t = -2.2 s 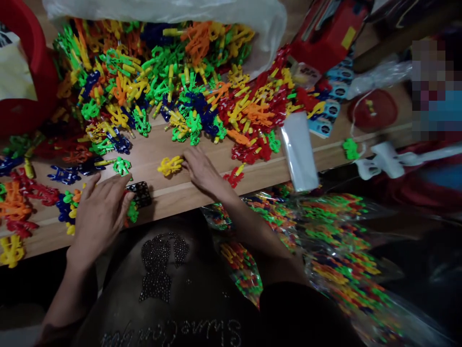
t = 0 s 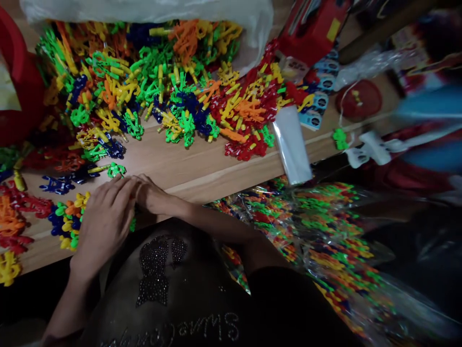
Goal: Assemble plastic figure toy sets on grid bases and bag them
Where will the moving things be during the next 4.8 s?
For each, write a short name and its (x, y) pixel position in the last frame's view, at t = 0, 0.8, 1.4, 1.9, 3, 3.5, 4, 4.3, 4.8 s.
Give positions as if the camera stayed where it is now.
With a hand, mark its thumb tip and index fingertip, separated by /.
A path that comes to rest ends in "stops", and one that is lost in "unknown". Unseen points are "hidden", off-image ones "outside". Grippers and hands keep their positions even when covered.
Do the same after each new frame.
yellow plastic figure: hidden (159, 134) (154, 176) hidden hidden hidden hidden hidden hidden
green plastic figure: hidden (165, 165) (165, 165) (165, 165) (144, 185) hidden hidden hidden hidden
green plastic figure: hidden (160, 154) (160, 154) (160, 154) (160, 154) (160, 154) (153, 157) (144, 173) (142, 179)
left hand: (133, 201)/(139, 178) (137, 194)/(139, 176) (132, 189)/(137, 169) (145, 194)/(142, 170) (131, 194)/(139, 170) (143, 195)/(140, 177) (139, 192)/(137, 175) (139, 192)/(136, 169) (137, 191)/(138, 167)
right hand: (128, 198)/(120, 198) (174, 146)/(163, 146) (155, 188)/(143, 174) unknown

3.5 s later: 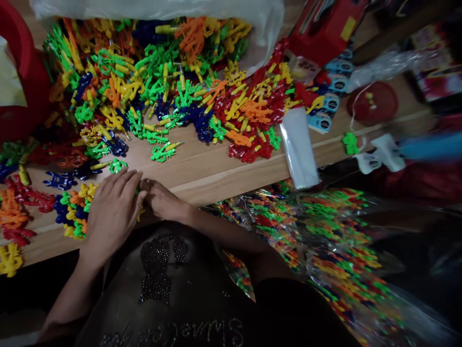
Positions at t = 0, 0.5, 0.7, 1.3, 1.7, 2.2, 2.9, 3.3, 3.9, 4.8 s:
green plastic figure: (163, 152) (155, 155) (146, 171) (143, 177) hidden hidden hidden hidden hidden hidden
green plastic figure: hidden hidden hidden hidden hidden hidden (152, 156) (152, 156) (152, 156) (159, 188)
left hand: (144, 193)/(142, 175) (140, 190)/(139, 173) (140, 190)/(138, 168) (139, 190)/(140, 165) (144, 195)/(147, 173) (126, 190)/(132, 173) (130, 189)/(136, 173) (130, 189)/(133, 172) (132, 185)/(135, 165) (130, 188)/(138, 166)
right hand: (141, 196)/(128, 191) (171, 159)/(157, 150) (163, 169)/(149, 165) (145, 189)/(125, 176) (140, 196)/(128, 192) (93, 73)/(91, 66) (129, 120)/(131, 120) (155, 124)/(148, 125) (162, 139)/(152, 143) (154, 198)/(147, 198)

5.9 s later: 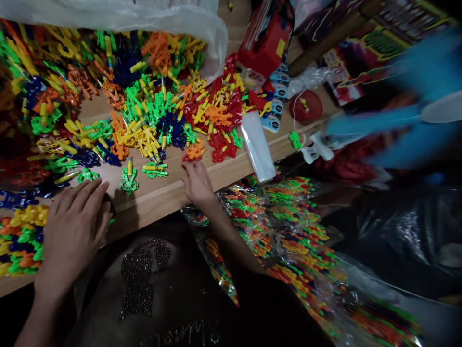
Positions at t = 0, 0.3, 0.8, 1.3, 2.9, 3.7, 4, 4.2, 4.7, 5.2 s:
black grid base with toy figures: (51, 229) (51, 229) (51, 229) (51, 229) (51, 229) (51, 229) (51, 229) (84, 231) (127, 203) (128, 194)
green plastic figure: (128, 178) (128, 178) (128, 178) (128, 178) (128, 178) (100, 196) hidden hidden hidden hidden
red plastic figure: (188, 164) (175, 170) (170, 172) (109, 197) (104, 215) (104, 215) (104, 215) hidden hidden hidden
orange plastic figure: (194, 151) (177, 156) stops
left hand: (110, 204)/(108, 182) (108, 208)/(108, 183) (96, 201)/(97, 179) (93, 202)/(97, 177) (94, 206)/(92, 182) (106, 204)/(101, 175) (91, 210)/(95, 187) (39, 255)/(32, 230) (97, 210)/(62, 188) (55, 202)/(50, 191)
right hand: (186, 175)/(181, 165) (189, 167)/(178, 166) (180, 180)/(171, 167) (120, 206)/(101, 204) (135, 165)/(129, 169) (107, 204)/(93, 199) unknown

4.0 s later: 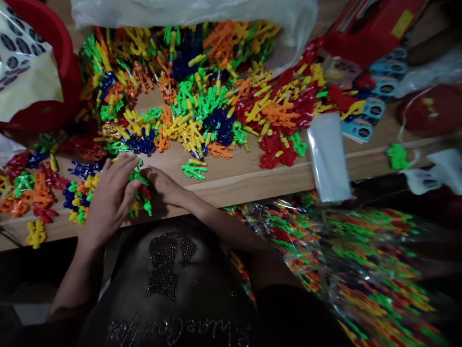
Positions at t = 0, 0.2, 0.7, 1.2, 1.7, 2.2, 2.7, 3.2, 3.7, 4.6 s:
black grid base with toy figures: (107, 196) (126, 202) (161, 188) (164, 180) (154, 191) stops
sheet of round black stickers: (25, 63) (25, 63) (25, 63) (25, 63) outside (10, 111) (16, 107) (5, 112) (10, 82) (10, 82)
round black sticker: hidden hidden hidden hidden hidden hidden hidden outside (49, 170) (156, 197)
left hand: (137, 184)/(141, 165) (97, 209)/(96, 189) (139, 186)/(116, 162) (108, 173)/(105, 164) outside/(10, 139) (37, 150)/(23, 145) (24, 148)/(31, 146) outside (52, 176)/(61, 177) (155, 218)/(157, 208)

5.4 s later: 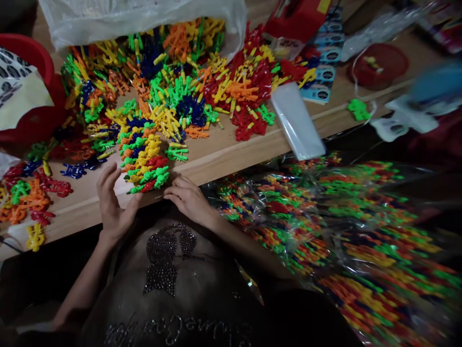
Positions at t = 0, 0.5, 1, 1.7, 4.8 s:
left hand: (143, 195)/(122, 173) (149, 196)/(131, 189) (152, 191)/(132, 187) (152, 189)/(134, 184) unknown
right hand: (165, 196)/(163, 197) (159, 195)/(156, 196) (159, 194)/(160, 199) (161, 191)/(167, 183) outside

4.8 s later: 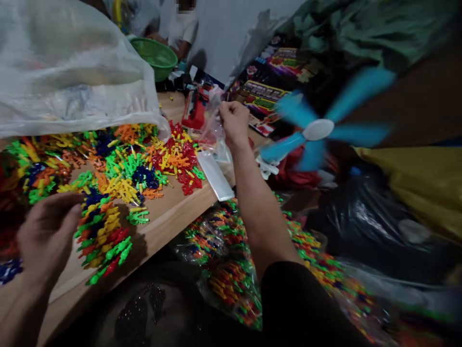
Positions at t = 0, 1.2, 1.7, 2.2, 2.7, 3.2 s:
clear plastic bag: (214, 123) (105, 153) (84, 163) (72, 174) (79, 175) (74, 178)
right hand: (219, 99)/(215, 111) (105, 113)/(114, 127) (105, 101)/(109, 110) (59, 215)/(66, 207) (58, 194)/(80, 191) (85, 162)/(100, 163)

